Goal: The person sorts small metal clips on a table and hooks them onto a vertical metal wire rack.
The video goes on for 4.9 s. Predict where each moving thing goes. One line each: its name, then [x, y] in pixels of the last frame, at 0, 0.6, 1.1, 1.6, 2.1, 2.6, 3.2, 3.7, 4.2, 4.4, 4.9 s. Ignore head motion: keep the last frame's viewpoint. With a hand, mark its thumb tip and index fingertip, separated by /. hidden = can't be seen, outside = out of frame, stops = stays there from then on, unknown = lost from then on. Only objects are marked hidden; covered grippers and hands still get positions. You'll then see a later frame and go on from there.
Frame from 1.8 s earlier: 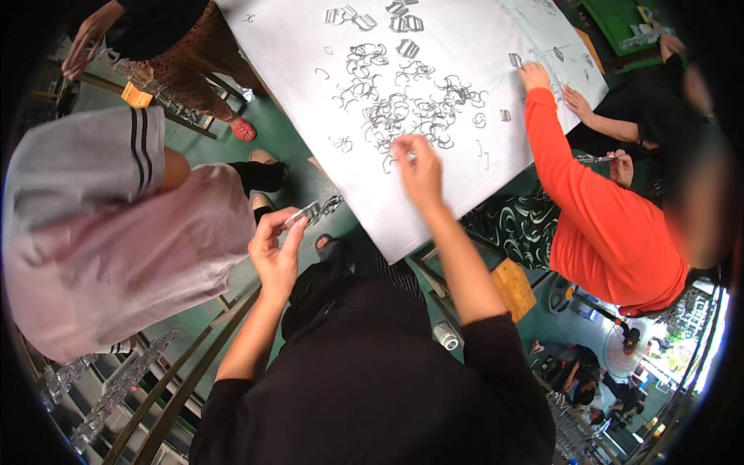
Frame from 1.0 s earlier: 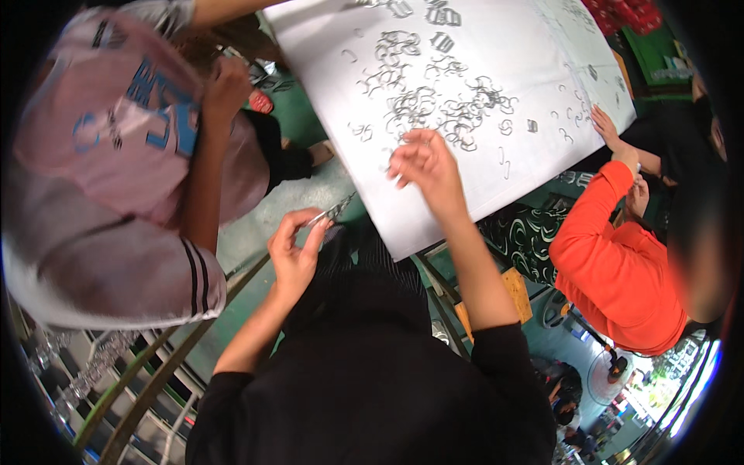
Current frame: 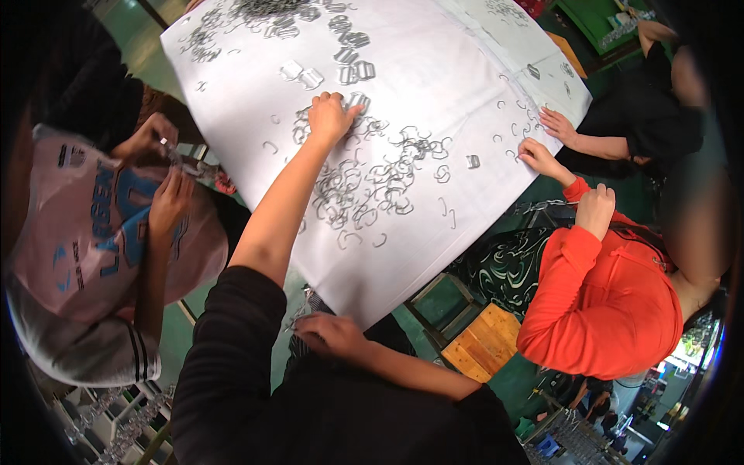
chain of metal buckles and hooks: [302, 316] [301, 304] [271, 302] [270, 307] [268, 290] [272, 284] [276, 283] [271, 288] [275, 294] [274, 296] [273, 283]
silver slotted metal buckle: [358, 103] [288, 194] [241, 317] [242, 326] [245, 315] [250, 304] [251, 302] [255, 304] [246, 313] [248, 313] [250, 300]
small curved wire hook: hidden hidden hidden hidden hidden hidden [402, 136] [273, 293] hidden hidden hidden
left hand: [357, 110]/[339, 99] [298, 199]/[297, 191] [256, 308]/[254, 298] [256, 318]/[251, 312] [255, 315]/[250, 310] [256, 309]/[250, 304] [257, 308]/[252, 303] [260, 305]/[257, 298] [251, 315]/[246, 307] [251, 316]/[248, 309] [249, 307]/[245, 299]
right hand: [302, 333]/[304, 328] [294, 321]/[299, 315] [275, 322]/[283, 315] [356, 241]/[354, 230] [405, 159]/[402, 155] [393, 134]/[395, 134] [405, 137]/[403, 136] [285, 295]/[286, 293] [420, 158]/[421, 150] [411, 147]/[412, 145] [410, 155]/[411, 148]

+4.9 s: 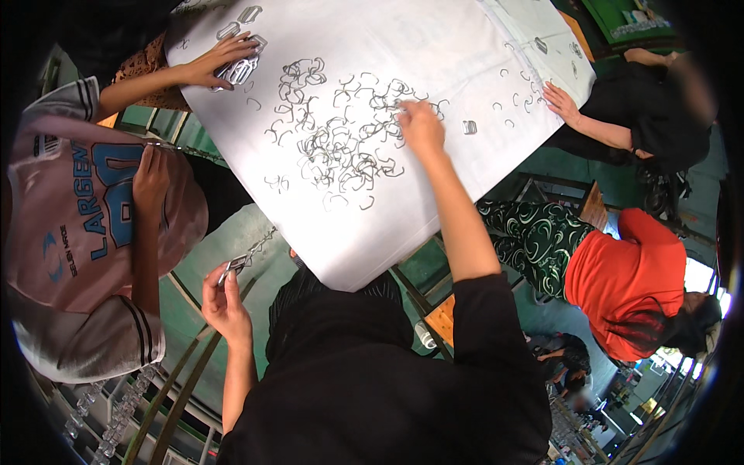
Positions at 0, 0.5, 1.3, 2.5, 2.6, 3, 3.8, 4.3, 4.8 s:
chain of metal buckles and hooks: [253, 249] [249, 246] [242, 249] [256, 277] [262, 276] [288, 271] [273, 279] [263, 265] [250, 260]
silver slotted metal buckle: hidden hidden hidden hidden hidden [255, 53] [245, 210] [243, 267] [220, 277]
small curved wire hook: hidden [416, 93] [399, 109] hidden hidden hidden hidden hidden hidden
left hand: [229, 276]/[225, 268] [223, 271]/[218, 263] [221, 274]/[215, 264] [224, 240]/[227, 221] [256, 148]/[258, 133] [256, 55]/[246, 48] [247, 207]/[248, 204] [245, 273]/[243, 266] [225, 280]/[220, 274]
right hand: [401, 114]/[402, 107] [424, 96]/[420, 93] [396, 109]/[400, 109] [274, 296]/[275, 293] [279, 299]/[279, 295] [293, 304]/[294, 298] [275, 283]/[281, 279] [263, 280]/[268, 274] [396, 147]/[393, 144]

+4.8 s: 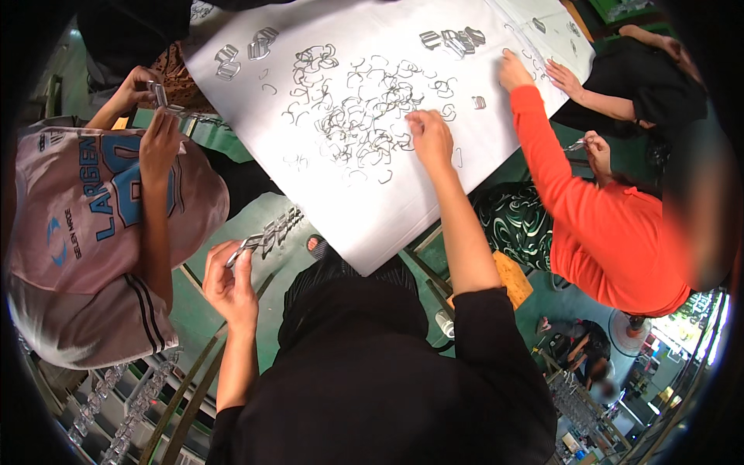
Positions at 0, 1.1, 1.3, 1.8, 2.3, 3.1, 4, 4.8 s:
chain of metal buckles and hooks: [272, 231] [253, 214] [253, 213] [249, 214] [251, 209] [260, 219] [260, 240] [223, 262]
silver slotted metal buckle: [241, 250] [227, 235] [228, 233] [225, 234] [227, 229] [243, 232] [248, 249] [223, 271]
left hand: [246, 252]/[241, 246] [227, 238]/[222, 233] [226, 240]/[221, 233] [225, 238]/[220, 232] [228, 234]/[223, 229] [243, 239]/[241, 231] [248, 257]/[244, 251] [231, 270]/[224, 264]
right hand: [410, 124]/[407, 122] [398, 77]/[389, 79] [410, 78]/[397, 78] [399, 69]/[398, 68] [389, 79]/[393, 83] [333, 174]/[329, 156] [285, 215]/[271, 170] [231, 264]/[217, 235]

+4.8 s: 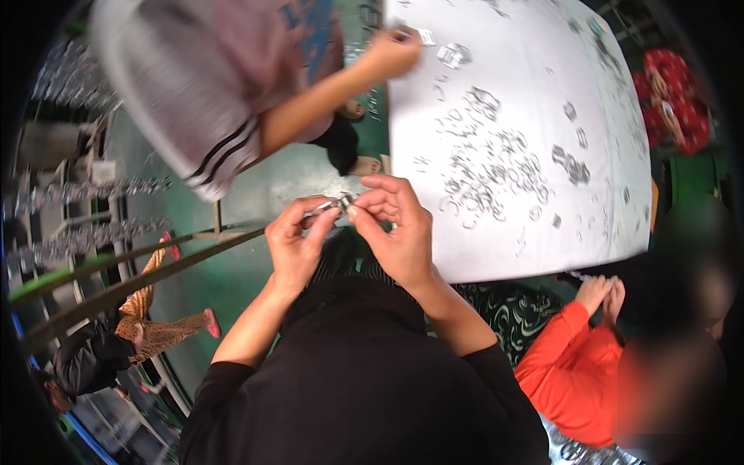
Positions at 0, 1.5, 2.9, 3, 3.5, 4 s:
chain of metal buckles and hooks: [338, 202] [88, 50] [58, 139] [53, 141] [58, 139] [59, 129]
left hand: [330, 213]/[327, 203] [50, 164]/[40, 165] [78, 256]/[75, 257] [87, 266]/[83, 267] [110, 276]/[99, 274] [115, 280]/[105, 280]

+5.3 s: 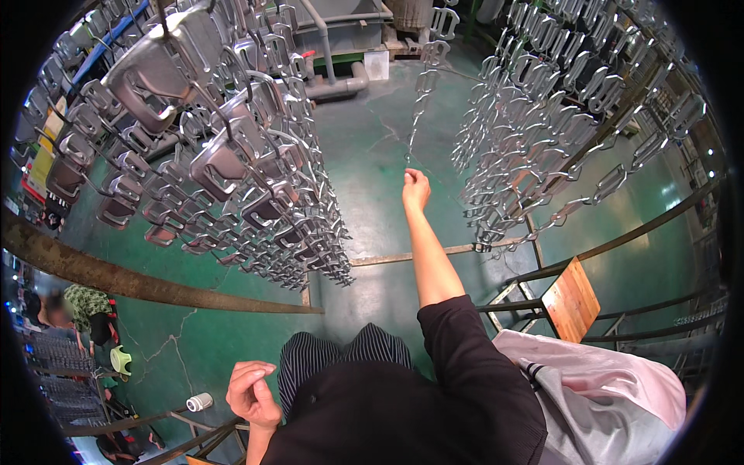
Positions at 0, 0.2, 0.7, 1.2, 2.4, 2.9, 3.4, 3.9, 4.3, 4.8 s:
silver slotted metal buckle: hidden hidden hidden hidden [422, 168] [417, 170] [402, 187] [359, 389] outside outside
left hand: [257, 379]/[258, 372] [256, 379]/[256, 372] [265, 380]/[267, 374] [280, 380]/[282, 374] [277, 360]/[280, 355] [277, 353]/[279, 348] [275, 360]/[279, 355] [318, 410]/[332, 401] outside outside
right hand: [408, 174]/[410, 171] [410, 172]/[419, 171] [414, 171]/[422, 168] [414, 171]/[423, 163] [413, 167]/[421, 164] [416, 172]/[434, 162] [404, 191]/[426, 177] [362, 396]/[383, 391] outside outside

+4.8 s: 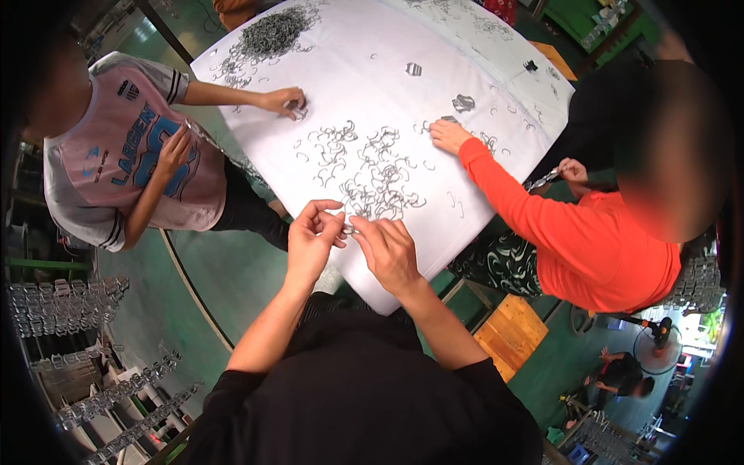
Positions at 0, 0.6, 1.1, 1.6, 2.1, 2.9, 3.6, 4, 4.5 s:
silver slotted metal buckle: [349, 224] [425, 183] [424, 150] [394, 157] [339, 158] [227, 237] [222, 329] [202, 313] [188, 286]
silver slotted metal buckle: [414, 70] [414, 70] [430, 85] [397, 117] [337, 123] [192, 191] [174, 327] [153, 301] [144, 279]
left hand: [340, 214]/[341, 206] [411, 86]/[399, 72] [429, 99]/[427, 89] [397, 129]/[396, 128] [333, 135]/[337, 128] [191, 146]/[214, 152] [198, 329]/[197, 324] [171, 306]/[171, 300] [160, 278]/[159, 274]
right hand: [361, 235]/[359, 217] [432, 191]/[448, 178] [431, 153]/[447, 145] [402, 158]/[417, 148] [347, 161]/[360, 148] [227, 230]/[232, 252] [221, 332]/[225, 339] [198, 307]/[201, 308] [185, 285]/[189, 285]

